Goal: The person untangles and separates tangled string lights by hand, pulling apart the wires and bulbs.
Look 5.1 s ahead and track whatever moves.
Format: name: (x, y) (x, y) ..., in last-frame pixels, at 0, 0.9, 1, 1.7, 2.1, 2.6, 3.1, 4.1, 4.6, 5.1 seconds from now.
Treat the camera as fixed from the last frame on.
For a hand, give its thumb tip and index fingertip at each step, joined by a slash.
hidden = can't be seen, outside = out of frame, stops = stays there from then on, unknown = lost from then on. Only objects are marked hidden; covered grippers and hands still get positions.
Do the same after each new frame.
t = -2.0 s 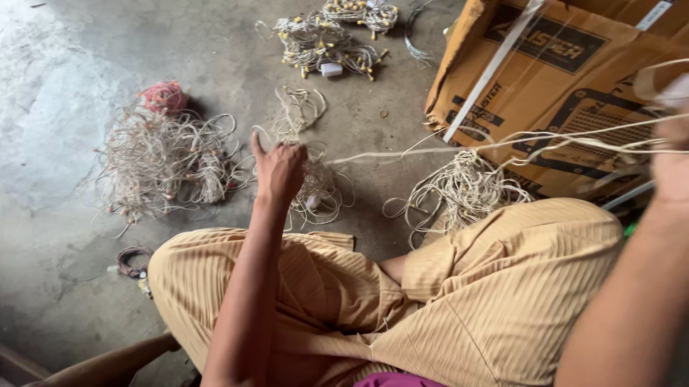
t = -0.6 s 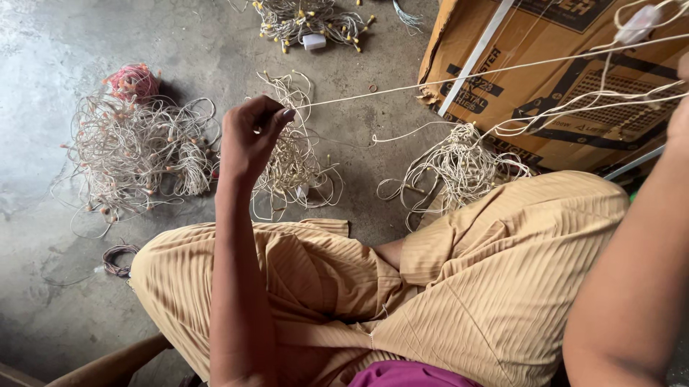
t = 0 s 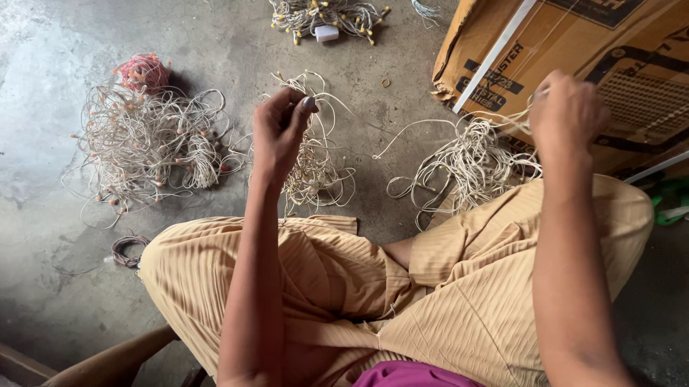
tangled white string lights with yellow bulbs: (307, 156) (308, 141) (312, 142) (316, 161) (325, 166) (332, 160) (327, 148) (335, 147) (332, 146) (316, 144)
left hand: (311, 100)/(315, 109) (361, 156)/(351, 109) (349, 145)/(340, 99) (320, 128)/(321, 117) (336, 144)/(337, 137) (331, 127)/(331, 115) (309, 111)/(310, 102) (327, 121)/(316, 117) (313, 122)/(313, 116) (274, 97)/(269, 87)
right hand: (542, 99)/(544, 99) (439, 86)/(428, 111) (472, 65)/(461, 85) (487, 78)/(488, 74) (367, 149)/(364, 119) (368, 132)/(365, 121) (366, 122)/(360, 117) (353, 92)/(365, 99) (373, 78)/(377, 85) (331, 118)/(337, 95)

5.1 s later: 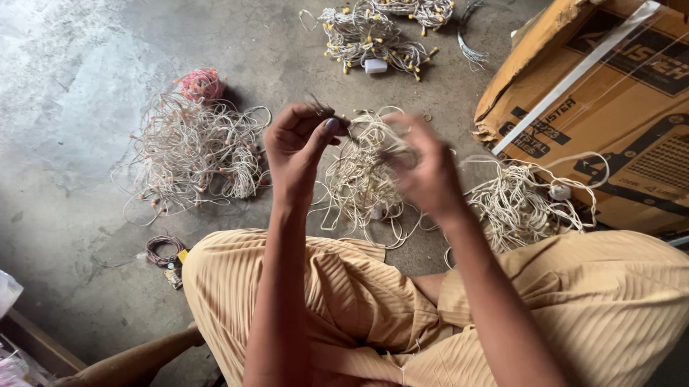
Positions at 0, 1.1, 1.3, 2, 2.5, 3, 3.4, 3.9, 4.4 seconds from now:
tangled white string lights with yellow bulbs: (364, 172) (378, 182) (384, 177) (343, 175) (336, 179) (320, 166) (366, 187) (369, 178) (396, 185)
left hand: (331, 124)/(327, 114) (422, 90)/(420, 81) (415, 178)/(419, 140) (300, 142)/(305, 140) (343, 159)/(345, 106) (438, 196)/(429, 140) (385, 160)/(383, 158) (407, 179)/(411, 168) (376, 158)/(372, 154)
right hand: (381, 149)/(386, 127) (404, 178)/(398, 175) (417, 172)/(412, 169) (424, 183)/(411, 168) (419, 203)/(427, 150) (452, 176)/(446, 167) (602, 125)/(598, 128) (407, 193)/(413, 150) (442, 167)/(439, 165)

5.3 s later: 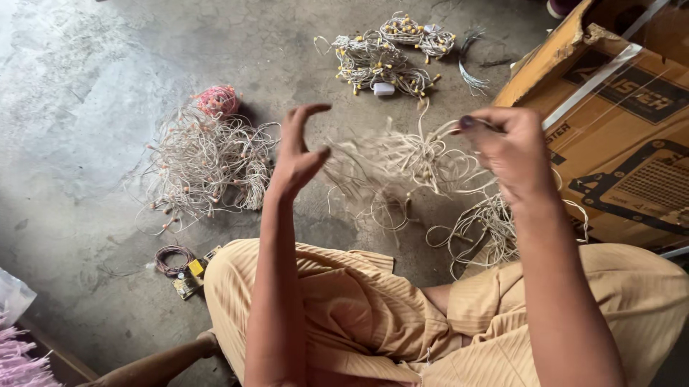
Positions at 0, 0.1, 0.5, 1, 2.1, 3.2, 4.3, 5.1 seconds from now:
tangled white string lights with yellow bulbs: (398, 167) (402, 178) (378, 174) (379, 194) (384, 173) (381, 180) (375, 208) (402, 203)
left hand: (326, 149)/(327, 108) (353, 154)/(356, 107) (361, 136)/(363, 143) (372, 139)/(374, 153) (329, 126)/(323, 133) (307, 117)/(315, 121) (401, 194)/(398, 176) (417, 177)/(418, 172)
right hand: (463, 125)/(460, 127) (439, 126)/(436, 132) (458, 121)/(458, 124) (395, 178)/(405, 158) (464, 152)/(463, 152) (446, 171)/(448, 164) (577, 177)/(565, 185) (444, 186)/(442, 187)

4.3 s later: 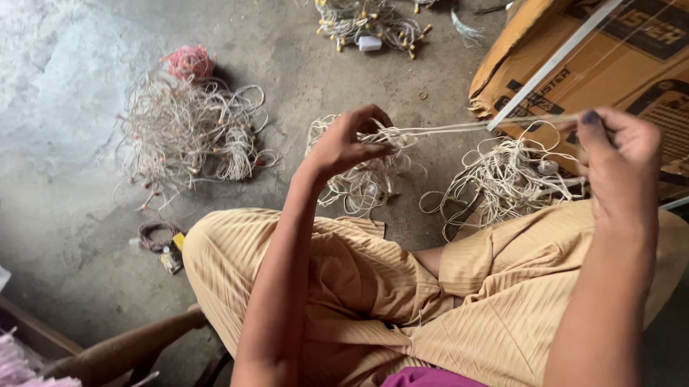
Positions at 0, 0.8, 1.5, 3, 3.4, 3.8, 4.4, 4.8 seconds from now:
tangled white string lights with yellow bulbs: (361, 163) (388, 161) (395, 171) (402, 169) (402, 171) stops
left hand: (391, 150)/(388, 130) (408, 130)/(409, 125) (421, 135)/(405, 102) (412, 134)/(413, 135) (407, 123)/(408, 132) (402, 126)/(404, 132) (410, 124)/(410, 132) (394, 121)/(382, 116)
right hand: (582, 121)/(568, 130) (438, 140)/(435, 141) (452, 136)/(451, 137) (422, 141)/(423, 128) (424, 136)/(429, 130) (427, 129)/(426, 130) (416, 135)/(419, 131) (417, 132)/(416, 125)

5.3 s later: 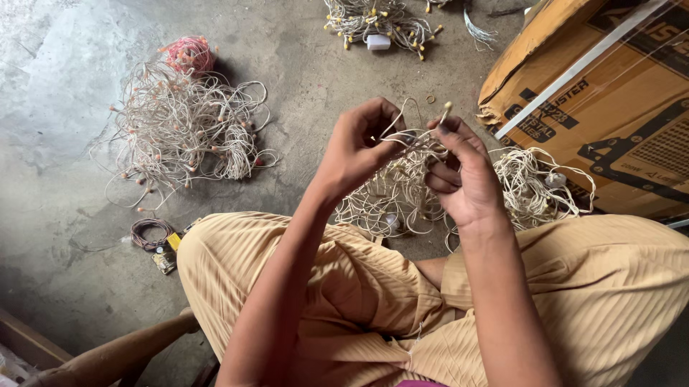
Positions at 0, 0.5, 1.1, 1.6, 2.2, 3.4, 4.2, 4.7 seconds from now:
tangled white string lights with yellow bulbs: (398, 185) (403, 185) (402, 181) (406, 182) (406, 183) (330, 134) (299, 144) (317, 138)
left hand: (405, 138)/(399, 130) (408, 150)/(392, 151) (411, 128)/(409, 131) (407, 129)/(404, 127) (403, 116)/(402, 123) (303, 68)/(312, 74) (411, 157)/(434, 88) (405, 150)/(402, 141)
right hand: (445, 137)/(442, 129) (456, 115)/(454, 117) (441, 122)/(433, 129) (429, 138)/(425, 143) (425, 141)/(417, 142) (445, 195)/(460, 131) (485, 161)/(483, 169) outside

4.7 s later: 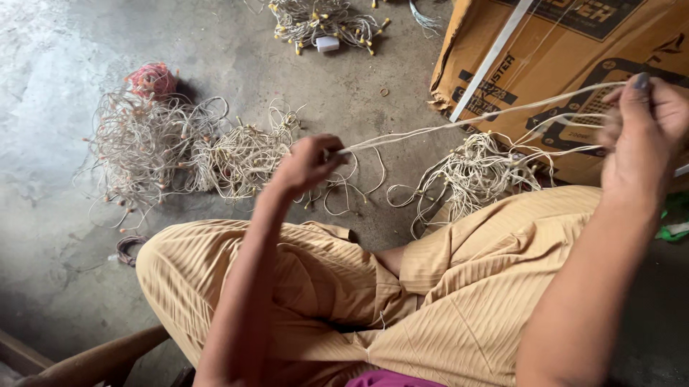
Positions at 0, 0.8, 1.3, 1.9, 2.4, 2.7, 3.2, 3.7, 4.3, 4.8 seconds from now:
tangled white string lights with yellow bulbs: (258, 156) (288, 165) (314, 182) (320, 173) (323, 166) (323, 165) (319, 166) (326, 166) (327, 167) (246, 137)
left hand: (349, 157)/(346, 148) (334, 179)/(333, 159) (306, 160)/(305, 151) (326, 159)/(327, 149) (332, 160)/(326, 153) (336, 164)/(328, 150) (330, 163)/(321, 141) (314, 154)/(309, 136) (353, 204)/(317, 133) (200, 133)/(204, 120)
right hand: (622, 86)/(608, 108) (388, 160)/(383, 159) (423, 140)/(421, 141) (370, 176)/(366, 172) (380, 166)/(378, 149) (386, 145)/(373, 160) (412, 132)/(401, 141) (461, 110)/(439, 129) (397, 164)/(396, 171) (442, 146)/(445, 153)

